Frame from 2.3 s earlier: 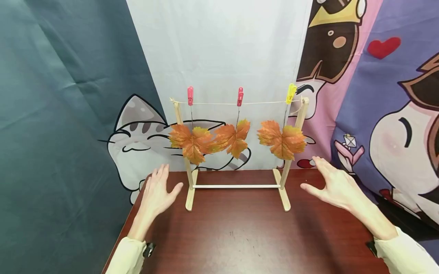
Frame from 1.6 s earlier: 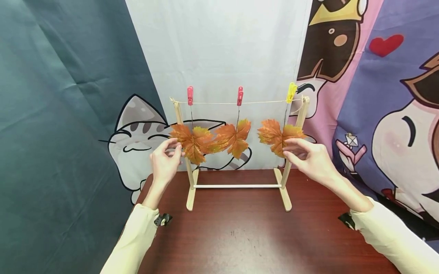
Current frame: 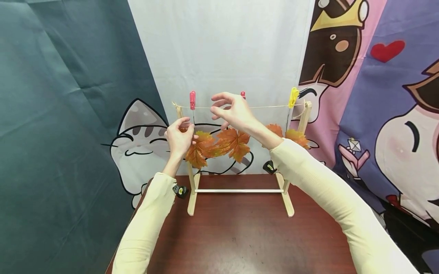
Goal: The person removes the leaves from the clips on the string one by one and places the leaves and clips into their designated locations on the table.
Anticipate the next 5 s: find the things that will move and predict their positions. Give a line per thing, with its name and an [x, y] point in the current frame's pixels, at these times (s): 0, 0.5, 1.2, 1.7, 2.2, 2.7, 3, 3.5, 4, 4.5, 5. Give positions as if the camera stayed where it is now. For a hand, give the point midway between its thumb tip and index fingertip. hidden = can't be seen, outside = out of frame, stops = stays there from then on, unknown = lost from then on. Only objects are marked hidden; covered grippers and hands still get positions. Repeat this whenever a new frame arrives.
orange maple leaf: [197, 148] [197, 148] [197, 148] [197, 148] [195, 148] [195, 147] [195, 147] [194, 148] [194, 150] [192, 154] [190, 160]
pink clothespin: [193, 100] [193, 100] [193, 100] [193, 100] [192, 101] [192, 100] [193, 99] [195, 96] [197, 98] [204, 101] [210, 104]
left hand: [191, 121] [192, 120] [192, 119] [193, 119] [193, 120] [192, 119] [192, 119] [191, 120] [188, 122] [186, 126] [183, 130]
right hand: [209, 104] [201, 97] [193, 93] [191, 91] [189, 92] [189, 94] [190, 92] [193, 88] [196, 89] [205, 95] [213, 101]

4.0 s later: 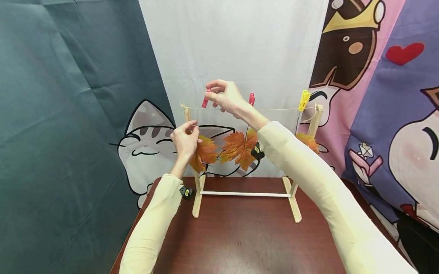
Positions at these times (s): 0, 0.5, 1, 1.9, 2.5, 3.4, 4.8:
orange maple leaf: [201, 152] [200, 156] [197, 162] [194, 181] [189, 196] [183, 215] [179, 229]
pink clothespin: [206, 100] [213, 102] [219, 106] [233, 120] [250, 141] [279, 179] [293, 215]
left hand: [196, 123] [194, 128] [191, 132] [192, 149] [190, 165] [190, 185] [195, 207]
right hand: [204, 90] [214, 97] [222, 102] [239, 119] [257, 142] [286, 182] [300, 220]

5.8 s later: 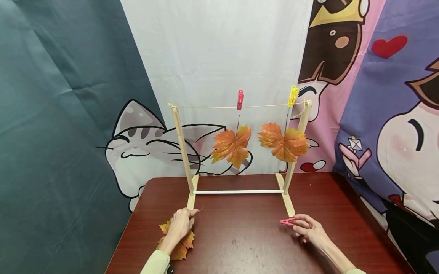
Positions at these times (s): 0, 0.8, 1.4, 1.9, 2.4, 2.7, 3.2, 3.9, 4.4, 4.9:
orange maple leaf: [176, 239] [173, 237] [174, 236] [173, 236] [174, 236] [172, 237] [172, 239] [183, 247] stops
left hand: [194, 217] [197, 220] [198, 222] [199, 225] [200, 227] [200, 229] [200, 229] [202, 206] [207, 174] [218, 150]
right hand: [295, 225] [294, 227] [295, 229] [293, 229] [293, 230] [293, 231] [293, 232] [295, 215] [291, 187] [282, 161]

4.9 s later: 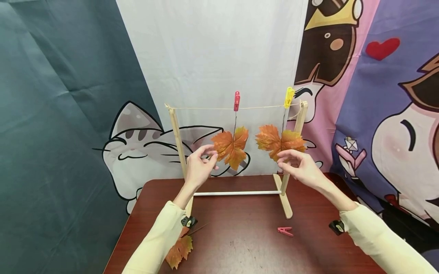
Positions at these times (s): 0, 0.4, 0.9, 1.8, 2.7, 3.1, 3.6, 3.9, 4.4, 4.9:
left hand: [215, 151] [221, 140] [227, 129] [233, 123] stops
right hand: [279, 162] [275, 148] [268, 128] [248, 99] [238, 95] [236, 95] [237, 94] [237, 95] [237, 93] [238, 89]

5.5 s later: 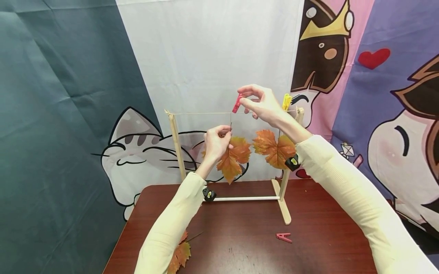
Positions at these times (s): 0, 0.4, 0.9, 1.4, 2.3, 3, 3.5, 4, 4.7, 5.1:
orange maple leaf: [229, 157] [226, 161] [218, 169] [214, 176] [202, 192] [190, 211] [181, 227] [176, 238] [168, 247] [166, 251]
pink clothespin: [237, 104] [239, 106] [247, 113] [255, 121] [266, 144] [275, 172] [279, 189] [282, 202] [282, 216] [282, 224]
left hand: [231, 130] [228, 134] [222, 139] [217, 146] [206, 162] [197, 180] [192, 194] [188, 205] [185, 218] [185, 224]
right hand: [238, 95] [243, 101] [253, 109] [260, 119] [273, 144] [282, 175] [286, 193] [289, 205] [288, 220] [288, 229]

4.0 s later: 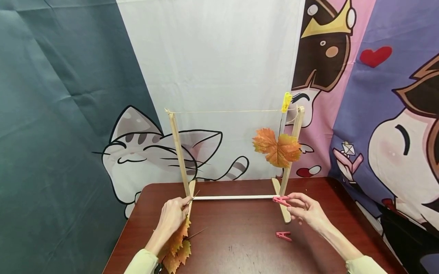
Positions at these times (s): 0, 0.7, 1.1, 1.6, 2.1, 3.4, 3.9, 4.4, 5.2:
orange maple leaf: [176, 236] [169, 245] [167, 249] [165, 250] [165, 250] [165, 250] [164, 250] stops
pink clothespin: [282, 201] [282, 214] [282, 223] [281, 230] [281, 238] [281, 245] stops
left hand: [189, 204] [186, 217] [185, 222] [187, 229] [189, 233] [190, 240] [191, 241] [191, 244] [197, 231]
right hand: [289, 204] [288, 219] [288, 228] [287, 236] [287, 242] [285, 247] [285, 247] [285, 248] [287, 238]

